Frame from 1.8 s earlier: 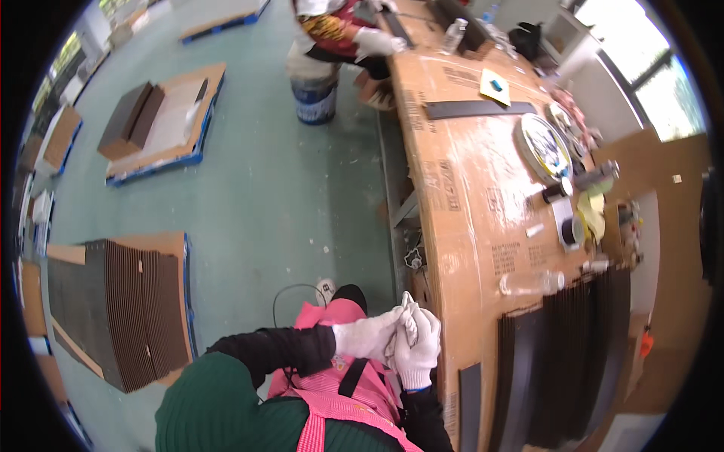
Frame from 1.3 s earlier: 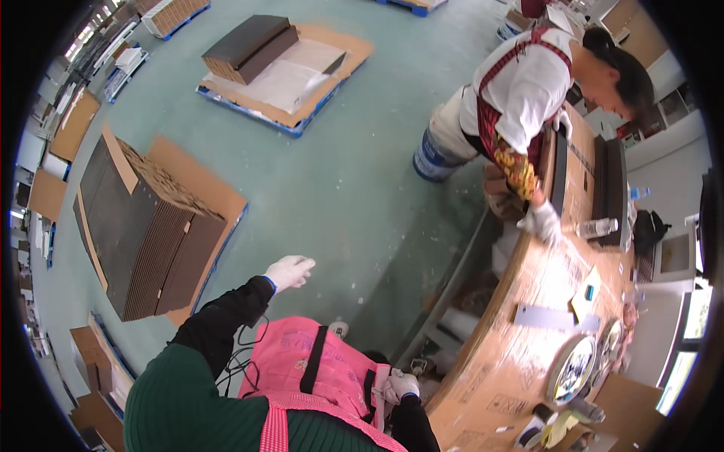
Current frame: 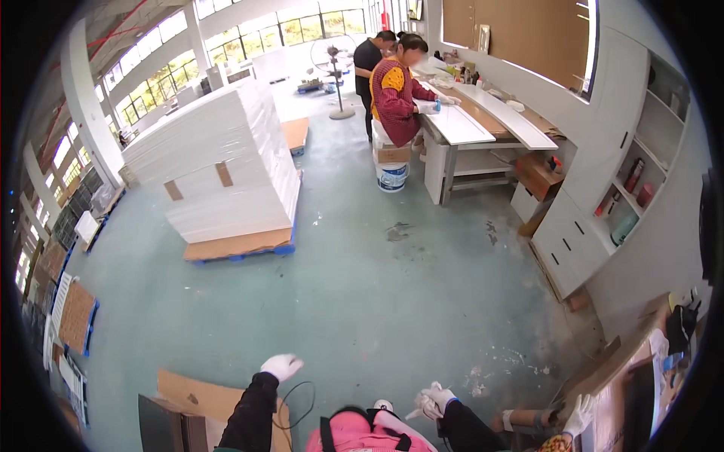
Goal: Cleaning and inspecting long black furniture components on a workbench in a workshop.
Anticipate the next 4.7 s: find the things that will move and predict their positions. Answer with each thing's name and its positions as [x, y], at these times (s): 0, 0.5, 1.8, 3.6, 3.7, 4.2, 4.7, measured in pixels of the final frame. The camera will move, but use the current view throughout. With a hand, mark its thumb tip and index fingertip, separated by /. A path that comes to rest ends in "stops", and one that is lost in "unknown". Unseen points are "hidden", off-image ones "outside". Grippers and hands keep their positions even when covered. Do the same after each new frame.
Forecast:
white cleaning rag: [425, 406] [440, 278] [414, 143] [486, 277] [489, 274] [502, 282] [470, 366]
left hand: [302, 363]/[296, 361] [315, 251]/[307, 256] [445, 139]/[444, 143] [458, 225]/[450, 226] [456, 226]/[447, 227] [501, 238]/[490, 245] [472, 367]/[463, 369]
right hand: [424, 392]/[424, 398] [435, 271]/[448, 279] [456, 129]/[462, 130] [483, 273]/[485, 271] [485, 270]/[489, 267] [504, 280]/[503, 278] [477, 356]/[484, 370]

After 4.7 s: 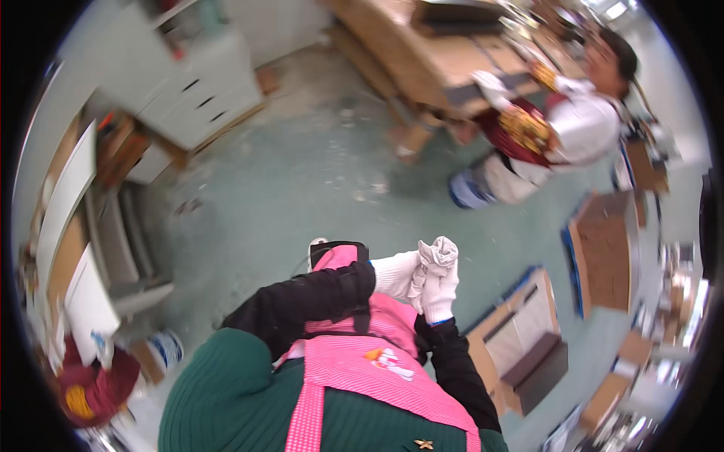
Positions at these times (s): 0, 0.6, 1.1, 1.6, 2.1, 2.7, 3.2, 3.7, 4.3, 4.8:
white cleaning rag: [436, 260] [561, 252] [596, 214] [614, 187] [623, 136] [610, 97] [598, 71] [586, 63] stops
left hand: [430, 254]/[440, 267] [563, 230]/[555, 242] [597, 203]/[603, 216] [610, 187]/[614, 185] [628, 143]/[626, 137] [589, 75]/[581, 72] [587, 74]/[580, 64] stops
right hand: [425, 258]/[436, 240] [556, 247]/[551, 244] [598, 220]/[606, 211] [626, 185]/[618, 180] [625, 141]/[621, 135] [613, 91]/[606, 89] [594, 61]/[593, 63] [584, 64]/[584, 62] stops

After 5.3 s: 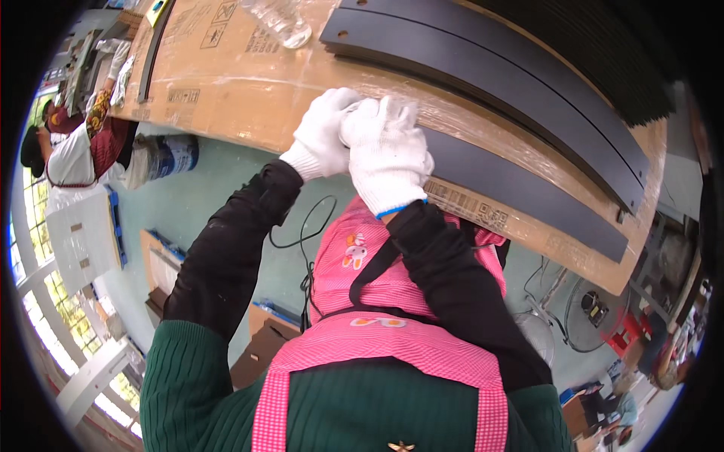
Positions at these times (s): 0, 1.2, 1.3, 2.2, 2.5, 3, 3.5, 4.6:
white cleaning rag: [385, 119] [566, 171] [477, 171] [589, 215] [596, 220] [620, 241] [626, 256] [626, 256]
long black panel strip: [498, 179] [504, 189] [517, 190] [497, 190] [501, 192] [470, 186] [456, 200] [475, 217]
small blue sanding block: [643, 190] [643, 190] [643, 190] [643, 190] [643, 190] [643, 190] [632, 231] [544, 272]
left hand: [374, 154]/[375, 109] [351, 132]/[338, 75] [413, 129]/[406, 83] [380, 135]/[375, 130] [376, 132]/[371, 129] [522, 224]/[542, 179] [489, 231]/[514, 193] [478, 241]/[505, 203]
right hand: [381, 134]/[385, 128] [537, 173]/[539, 165] [451, 140]/[455, 130] [568, 210]/[576, 213] [572, 202]/[583, 205] [631, 210]/[645, 211] [627, 232]/[626, 213] [529, 274]/[540, 262]

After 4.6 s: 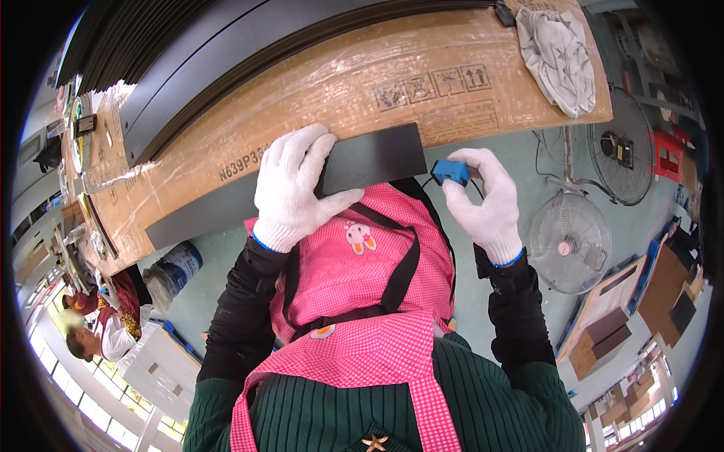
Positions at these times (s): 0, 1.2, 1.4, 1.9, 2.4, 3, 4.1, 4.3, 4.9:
long black panel strip: [277, 190] [279, 201] [279, 201] [278, 197] [256, 177] [259, 176] [292, 184] stops
small blue sanding block: [450, 172] [443, 163] [450, 164] [480, 194] [513, 178] [538, 170] [487, 159] [479, 156] [472, 166]
left hand: [351, 191]/[332, 138] [352, 217]/[340, 167] [352, 217]/[340, 167] [349, 212]/[337, 154] [298, 200]/[254, 146] [291, 185]/[261, 153] [290, 211]/[260, 161] stops
right hand: [448, 182]/[451, 158] [444, 174]/[446, 150] [446, 174]/[450, 150] [475, 204]/[478, 184] [519, 180]/[522, 160] [543, 176]/[546, 149] [482, 162]/[487, 140] [473, 161]/[478, 138] [466, 174]/[474, 153]

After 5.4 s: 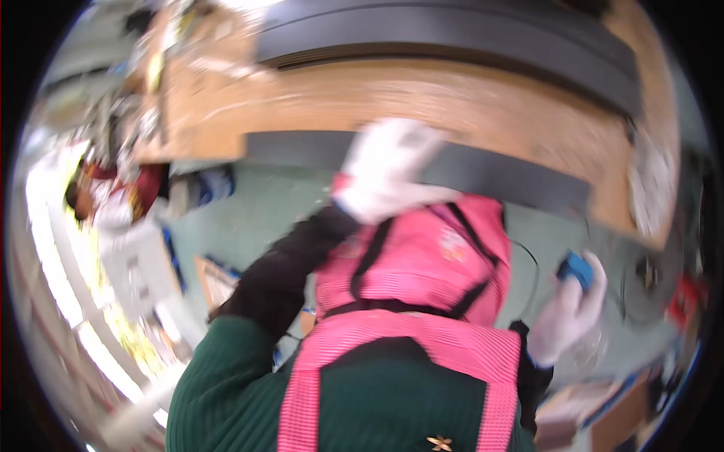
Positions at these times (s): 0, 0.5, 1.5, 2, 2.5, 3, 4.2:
long black panel strip: [424, 162] [434, 145] [446, 146] [417, 144] [411, 123] stops
small blue sanding block: [576, 270] [430, 135] [282, 138] [327, 106] [363, 100] [258, 145] [262, 156]
left hand: [445, 194]/[439, 140] [448, 174]/[430, 124] [478, 172]/[466, 132] [435, 150]/[431, 138] [443, 141]/[420, 115] [451, 156]/[439, 148] [447, 140]/[443, 123]
right hand: [566, 278]/[581, 252] [425, 150]/[432, 110] [286, 139]/[277, 135] [323, 122]/[325, 80] [333, 119]/[380, 69] [264, 147]/[253, 141] [270, 155]/[255, 152]

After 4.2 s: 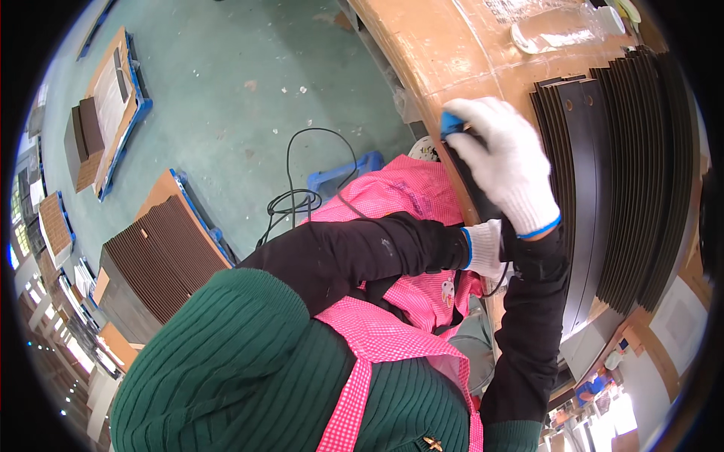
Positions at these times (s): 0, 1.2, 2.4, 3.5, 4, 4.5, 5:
long black panel strip: [498, 226] [502, 242] [504, 220] [550, 260] [649, 209] [648, 204] [659, 223]
small blue sanding block: [452, 123] [549, 117] [520, 330] [491, 354] [526, 303] [526, 303] [529, 308]
long black panel strip: [581, 198] [581, 198] [581, 198] [581, 198] [581, 198] [581, 198] [562, 226]
left hand: [510, 270]/[515, 255] [494, 275]/[497, 260] [507, 259]/[526, 237] [529, 250]/[580, 243] [647, 206]/[668, 194] [650, 171]/[670, 162] [546, 226]/[588, 222]
right hand: [459, 136]/[456, 112] [541, 129]/[549, 110] [520, 350]/[529, 310] [489, 360]/[502, 340] [527, 317]/[533, 295] [528, 316]/[532, 293] [528, 320]/[538, 299]

